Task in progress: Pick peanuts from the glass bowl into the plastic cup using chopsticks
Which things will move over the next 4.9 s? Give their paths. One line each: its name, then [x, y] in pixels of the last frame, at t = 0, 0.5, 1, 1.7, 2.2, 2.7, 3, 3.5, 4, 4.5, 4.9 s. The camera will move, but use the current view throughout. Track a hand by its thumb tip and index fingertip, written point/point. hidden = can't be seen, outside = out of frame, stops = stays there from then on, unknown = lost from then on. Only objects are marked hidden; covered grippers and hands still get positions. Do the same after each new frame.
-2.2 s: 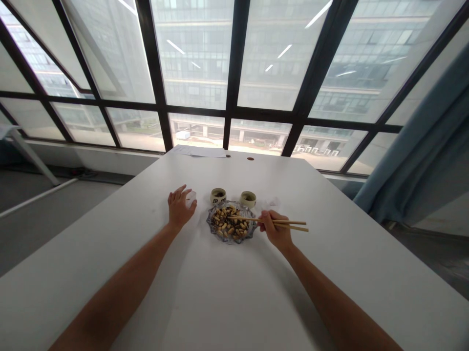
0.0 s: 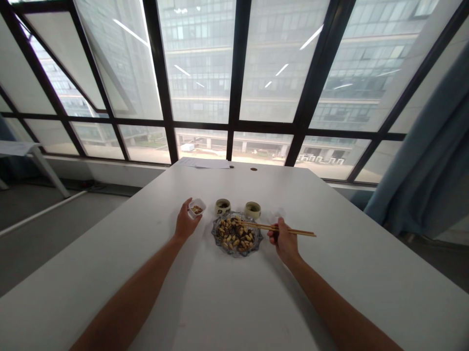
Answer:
pair of wooden chopsticks: [277, 229] [279, 228] [294, 224] [281, 225] [288, 225] [267, 227] [269, 226] [277, 222] [281, 223] [271, 232] [271, 230]
left hand: [200, 214]/[192, 199] [200, 209]/[189, 196] [248, 214]/[244, 200] [256, 216]/[254, 197] [235, 203]/[237, 194] [216, 215]/[218, 209] [220, 220]/[221, 213] stops
right hand: [280, 215]/[275, 226] [282, 216]/[276, 226] [298, 213]/[287, 220] [272, 218]/[271, 225] [280, 208]/[277, 228] [257, 216]/[257, 231] [258, 216]/[258, 229] [268, 212]/[267, 224] [270, 211]/[269, 226] [257, 224]/[263, 240] [259, 222]/[264, 238]

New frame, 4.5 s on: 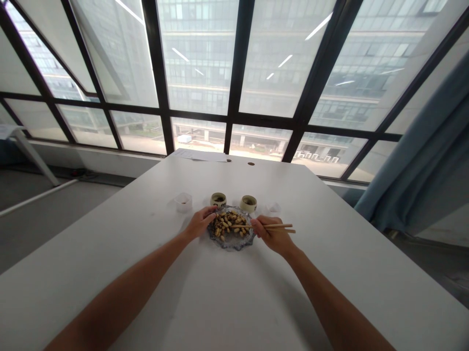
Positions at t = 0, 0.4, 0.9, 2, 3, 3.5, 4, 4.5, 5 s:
pair of wooden chopsticks: [265, 227] [265, 225] [268, 223] [277, 218] [281, 219] [280, 217] [253, 204] [267, 207] [273, 217]
left hand: [216, 214]/[218, 208] [216, 214]/[218, 208] [216, 215]/[218, 208] [195, 203]/[192, 192] [192, 201]/[181, 187] unknown
right hand: [252, 219]/[257, 234] [254, 217]/[258, 232] [258, 214]/[258, 228] [284, 205]/[274, 215] [284, 207]/[274, 216] [287, 205]/[274, 213] [247, 195]/[243, 204] [266, 196]/[259, 207] [272, 207]/[264, 216]

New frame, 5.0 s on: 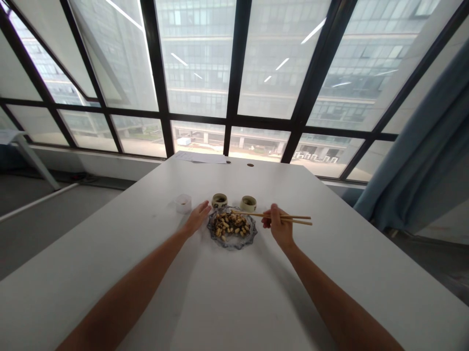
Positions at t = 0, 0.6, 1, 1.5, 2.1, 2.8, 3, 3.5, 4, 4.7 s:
pair of wooden chopsticks: [272, 216] [277, 224] [277, 224] [276, 224] [278, 223] [228, 200] [253, 204] [261, 221] [259, 219] [274, 220]
clear plastic cup: [183, 204] [183, 204] [183, 204] [188, 200] [194, 203] [198, 205] [197, 203] stops
left hand: [211, 205]/[211, 201] [209, 210]/[210, 200] [191, 206]/[180, 192] [188, 208]/[183, 191] [196, 208]/[188, 192] [199, 212]/[195, 194] [199, 210]/[192, 194] stops
right hand: [271, 206]/[264, 216] [283, 215]/[276, 222] [285, 213]/[275, 222] [288, 213]/[275, 223] [291, 213]/[278, 222] [229, 191]/[224, 199] [248, 192]/[241, 203] [250, 216]/[253, 225] [248, 210]/[250, 221] [281, 207]/[270, 216]

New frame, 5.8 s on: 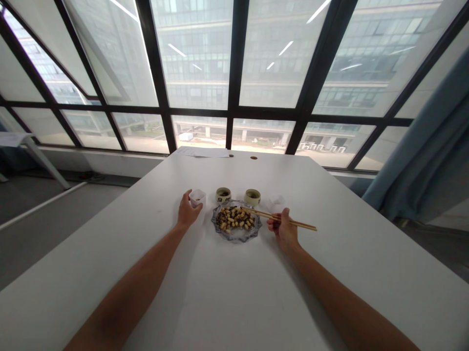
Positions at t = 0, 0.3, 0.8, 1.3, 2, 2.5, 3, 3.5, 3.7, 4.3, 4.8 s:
pair of wooden chopsticks: [279, 218] [280, 219] [281, 218] [280, 218] [280, 220] [260, 202] [272, 200] [273, 216] [274, 216] [280, 213] [279, 218]
clear plastic cup: [196, 198] [195, 198] [186, 198] [186, 198] [186, 198] [186, 198] [186, 198] [186, 198] [186, 198] [186, 198] [189, 194]
left hand: [200, 203]/[191, 190] [198, 203]/[189, 190] [202, 201]/[197, 188] [218, 214]/[219, 211] [227, 199]/[220, 188] [226, 198]/[220, 187] [226, 198]/[220, 187] [226, 198]/[220, 188] [226, 198]/[220, 188] [215, 190]/[211, 180] [189, 201]/[185, 186]
right hand: [287, 206]/[275, 215] [289, 205]/[276, 215] [292, 206]/[280, 215] [290, 206]/[278, 215] [286, 208]/[273, 215] [255, 193]/[251, 200] [262, 190]/[259, 204] [260, 211]/[265, 225] [261, 210]/[266, 224] [286, 198]/[277, 210] [288, 205]/[278, 216]

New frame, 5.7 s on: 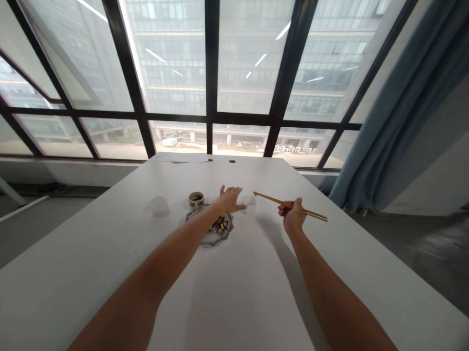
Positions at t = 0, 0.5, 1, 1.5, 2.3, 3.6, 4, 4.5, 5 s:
pair of wooden chopsticks: [289, 206] [288, 206] [283, 205] [248, 219] [248, 225] [246, 220] [246, 220] [226, 218] [225, 218]
left hand: [246, 206]/[243, 190] [245, 208]/[253, 188] [241, 204]/[244, 187] [190, 198]/[190, 194] [190, 209]/[191, 206] [191, 210]/[193, 209] stops
right hand: [301, 195]/[287, 203] [301, 197]/[286, 204] [289, 194]/[275, 201] [237, 212]/[242, 225] [241, 218]/[240, 228] [246, 212]/[241, 218] [239, 212]/[237, 221] [219, 215]/[222, 221] [217, 214]/[223, 221]

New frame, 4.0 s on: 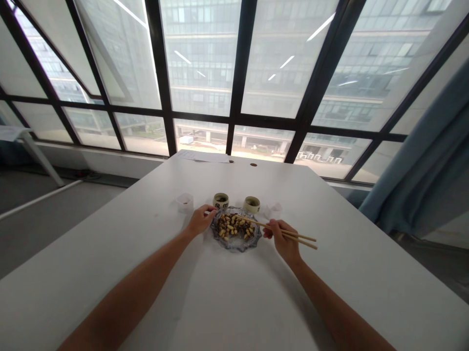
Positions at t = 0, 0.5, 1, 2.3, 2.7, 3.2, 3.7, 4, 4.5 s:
pair of wooden chopsticks: [277, 230] [255, 224] [255, 225] [263, 225] [264, 225] [257, 218] [267, 219] [278, 223] [282, 228]
right hand: [270, 221]/[265, 230] [249, 220]/[250, 227] [247, 220]/[252, 228] [252, 218]/[256, 228] [253, 218]/[255, 227] [248, 212]/[251, 220] [265, 209]/[262, 218] [281, 211]/[275, 220] [280, 219]/[275, 226]

